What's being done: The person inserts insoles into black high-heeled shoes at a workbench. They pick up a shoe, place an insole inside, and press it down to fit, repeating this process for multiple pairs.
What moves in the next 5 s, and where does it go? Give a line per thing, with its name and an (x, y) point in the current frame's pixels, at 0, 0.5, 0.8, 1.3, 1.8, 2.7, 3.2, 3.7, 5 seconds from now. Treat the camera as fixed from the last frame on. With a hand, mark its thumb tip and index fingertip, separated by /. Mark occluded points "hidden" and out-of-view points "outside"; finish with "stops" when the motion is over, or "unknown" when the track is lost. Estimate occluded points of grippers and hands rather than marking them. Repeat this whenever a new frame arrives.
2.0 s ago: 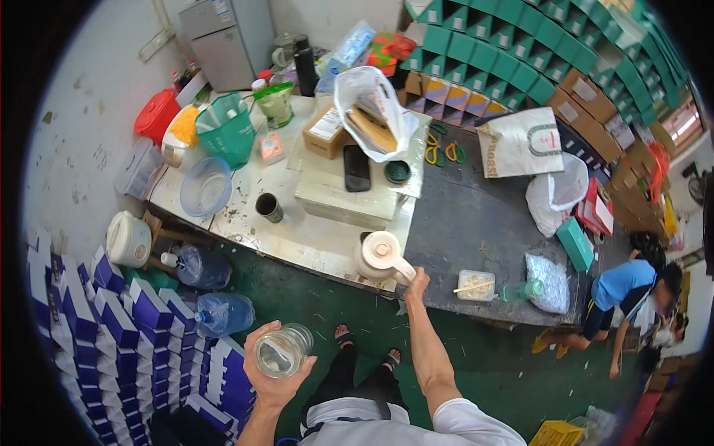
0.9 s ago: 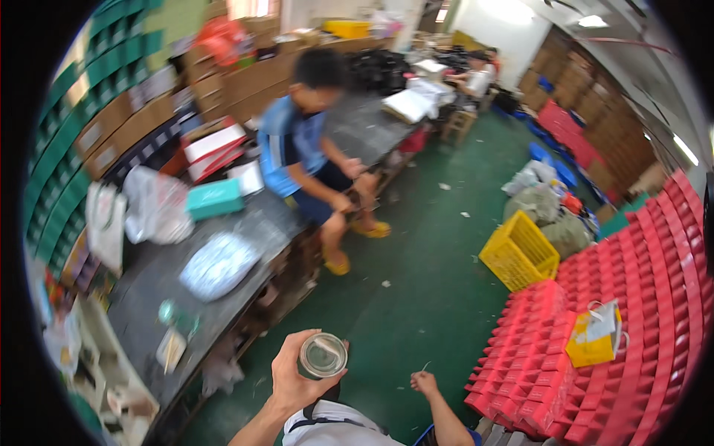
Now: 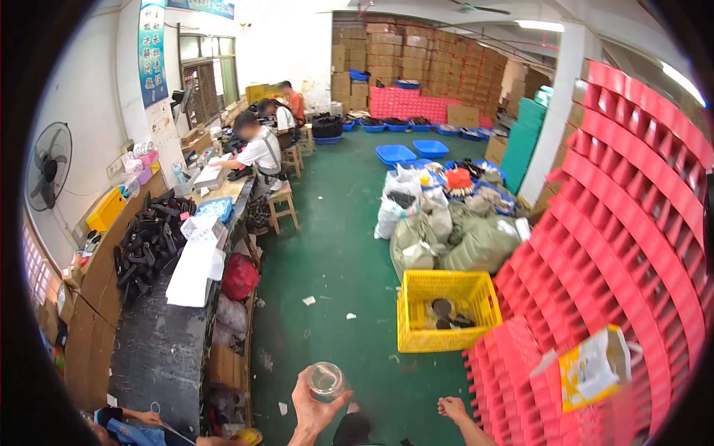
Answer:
clear glass bottle: (325, 381) (340, 218) (345, 183) (353, 129) (359, 108) (367, 89) (364, 86) (353, 85) (319, 88)
left hand: (349, 393)/(321, 370) (351, 225)/(340, 212) (339, 179)/(341, 181) (357, 131)/(353, 128) (364, 109)/(358, 107) (369, 89)/(365, 88) (365, 87)/(362, 85) (355, 86)/(351, 84) (320, 89)/(318, 88)
right hand: (440, 399)/(438, 405) (433, 354)/(431, 355) (417, 267)/(419, 273) (402, 214)/(404, 217) (393, 164)/(392, 165) (398, 131)/(398, 132) (389, 118)/(390, 119) (379, 110)/(379, 111) (302, 103)/(300, 104)

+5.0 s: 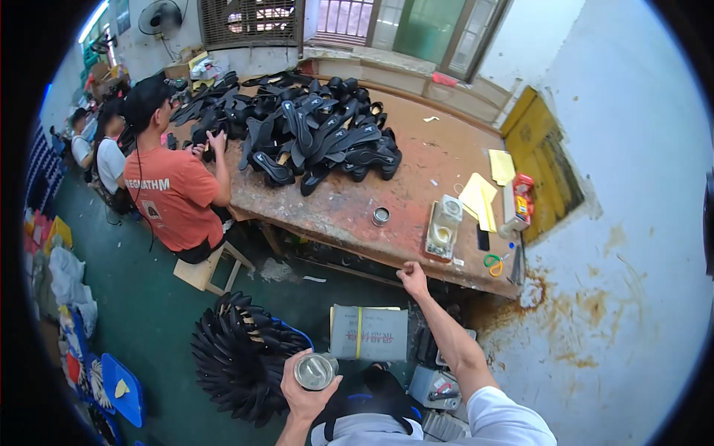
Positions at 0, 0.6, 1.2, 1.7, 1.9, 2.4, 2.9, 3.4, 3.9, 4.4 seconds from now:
clear glass bottle: (316, 371) (332, 300) (368, 244) (403, 226) (414, 213) (420, 212) (415, 225) (423, 202) (525, 187) (534, 236)
metal bottle lid: (382, 215) (382, 219) (396, 191) (403, 197) (417, 196) (419, 199) (414, 213) (428, 192) (540, 178) (543, 231)
left hand: (340, 378)/(307, 355) (347, 300)/(324, 274) (376, 246)/(362, 219) (409, 232)/(400, 207) (417, 223)/(407, 200) (424, 221)/(416, 199) (417, 237)/(414, 213) (426, 219)/(421, 194) (414, 221)/(408, 200) (398, 241)/(397, 226)
right hand: (397, 273)/(405, 265) (374, 229)/(394, 215) (408, 225)/(402, 197) (417, 218)/(408, 194) (419, 208)/(425, 181) (430, 211)/(420, 192) (413, 226)/(417, 199) (421, 203)/(437, 193) (535, 175)/(550, 182) (537, 225)/(550, 234)

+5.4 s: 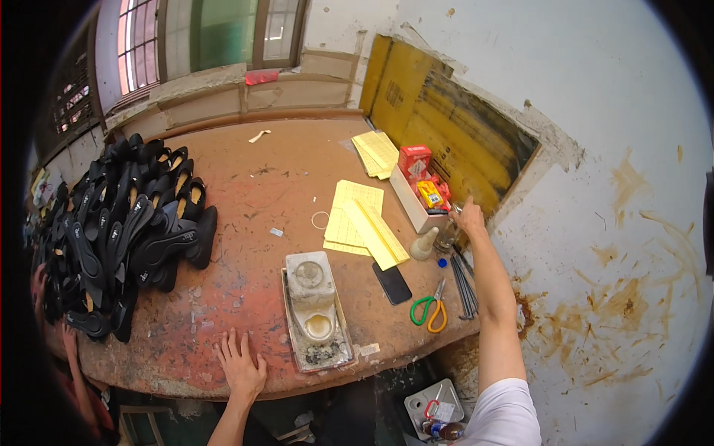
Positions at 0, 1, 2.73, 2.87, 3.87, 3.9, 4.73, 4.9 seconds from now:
black pointed shoe: (203, 236) (203, 236) (203, 236) (193, 235) (192, 358) (192, 357) (199, 360) (202, 360)
black insole with white logo: hidden hidden (257, 405) (260, 407) (210, 363) stops
left hand: (258, 357)/(243, 336) outside (213, 285)/(211, 262) (205, 267)/(206, 248) (194, 389)/(175, 372) (194, 390)/(175, 373) (202, 392)/(194, 380) (204, 393)/(194, 381)
right hand: (449, 215)/(469, 202) (244, 377)/(242, 374) (271, 405)/(270, 395) (265, 423)/(270, 411) (231, 379)/(223, 368) (229, 379)/(221, 368) (216, 382)/(212, 363) (227, 372)/(234, 348)

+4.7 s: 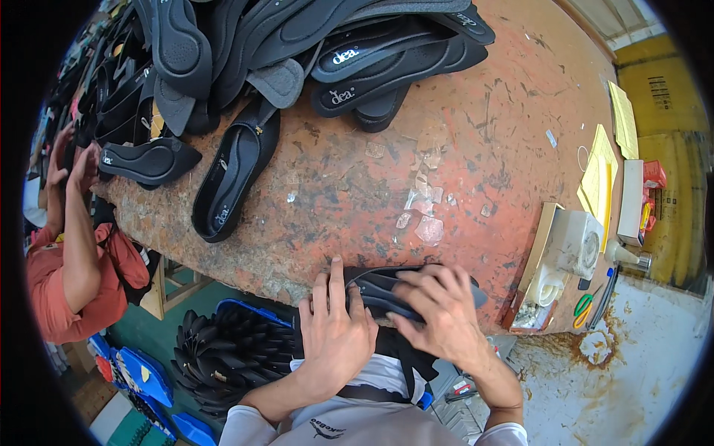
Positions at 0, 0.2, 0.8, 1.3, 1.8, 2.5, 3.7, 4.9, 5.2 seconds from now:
black pointed shoe: (402, 290) (406, 289) (423, 291) (449, 263) (447, 255) (237, 196) (225, 142) stops
black insole with white logo: (404, 293) (408, 295) (416, 298) (446, 275) (440, 267) (233, 225) (218, 165) stops
black pointed shoe: hidden hidden hidden hidden hidden hidden (408, 316) (424, 302) (426, 300)
black insole with white logo: hidden hidden hidden hidden hidden hidden (556, 281) (421, 307) (422, 303)
left hand: (363, 317)/(350, 290) (364, 318)/(349, 290) (372, 341)/(368, 322) (432, 323)/(438, 282) (431, 327)/(426, 299) (291, 288)/(265, 291) (346, 290)/(321, 249) (380, 329)/(353, 293) (383, 326)/(365, 296)
right hand: (401, 314)/(411, 289) (422, 301)/(458, 280) (432, 284)/(448, 263) (377, 321)/(439, 274) (395, 279)/(454, 249) (450, 153)/(460, 132) (536, 287)/(553, 285) (404, 321)/(404, 311) (403, 318)/(401, 307)

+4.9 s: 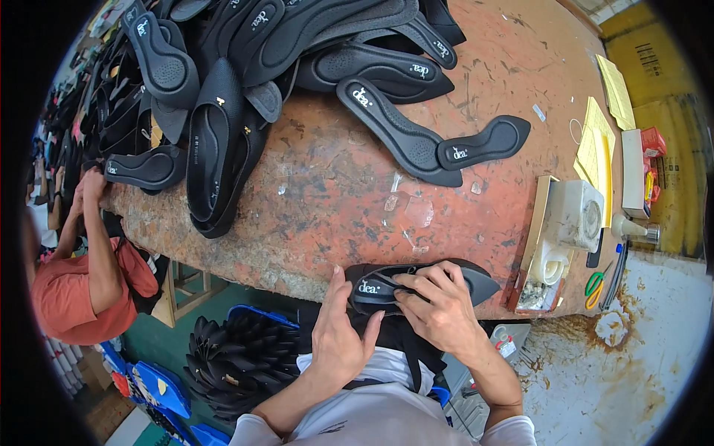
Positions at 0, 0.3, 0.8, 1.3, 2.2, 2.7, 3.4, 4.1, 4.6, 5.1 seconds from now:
black pointed shoe: (422, 284) (424, 282) (417, 286) (441, 243) (445, 230) (408, 276) (199, 194) stops
black insole with white logo: (418, 290) (419, 286) (418, 288) (436, 286) (441, 246) (407, 286) (210, 206) (201, 206) (192, 206) (192, 206)
black pointed shoe: hidden hidden hidden hidden hidden hidden outside outside (417, 293) (420, 292)
black insole with white logo: (484, 143) (484, 143) (484, 143) (484, 143) (484, 143) (484, 143) (480, 137) (542, 270) (468, 316) (415, 298)
left hand: (378, 315)/(348, 279) (382, 312)/(361, 282) (380, 317)/(362, 285) (421, 326)/(424, 292) (440, 309)/(436, 287) (406, 341)/(398, 328) (235, 270)/(216, 257) outside (373, 312)/(346, 279) (373, 319)/(347, 283)
right hand: (403, 306)/(401, 295) (401, 303)/(398, 291) (420, 293)/(451, 269) (394, 341)/(427, 297) (397, 273)/(455, 232) (409, 313)/(414, 283) (482, 170)/(502, 148) (514, 290)/(542, 288) (456, 334)/(466, 323) (396, 312)/(397, 302)

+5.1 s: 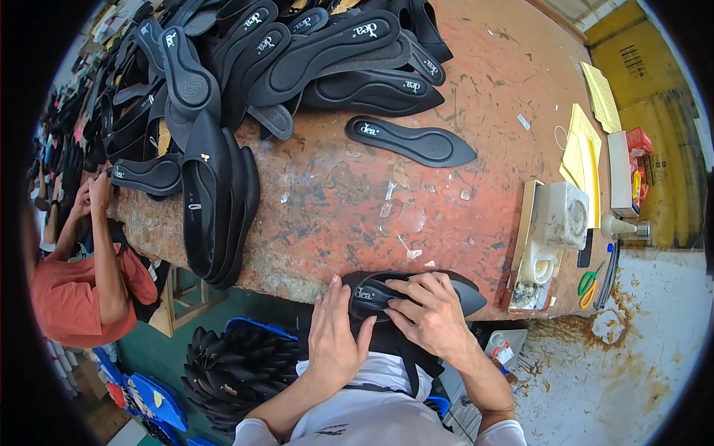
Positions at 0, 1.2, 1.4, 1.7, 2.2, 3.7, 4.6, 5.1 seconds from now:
black pointed shoe: (415, 293) (441, 269) (442, 255) (441, 248) (439, 247) (211, 178) stops
black insole with white logo: (411, 299) (432, 289) (436, 292) (438, 273) (434, 264) (202, 199) stops
black pointed shoe: hidden hidden hidden hidden hidden (479, 26) (479, 26) (420, 291)
black insole with white logo: (411, 142) (411, 142) (411, 142) (411, 142) (411, 142) (434, 143) (463, 323) (417, 297)
left hand: (371, 321)/(345, 286) (406, 350)/(417, 335) (427, 338)/(429, 316) (432, 329)/(433, 297) (442, 325)/(434, 300) (471, 136)/(489, 104) (372, 316)/(357, 280) (374, 317)/(351, 283)
right hand: (393, 314)/(394, 304) (434, 278)/(444, 261) (402, 338)/(427, 296) (391, 314)/(439, 264) (387, 301)/(439, 253) (400, 163)/(417, 128) (445, 338)/(460, 322) (390, 313)/(389, 298)

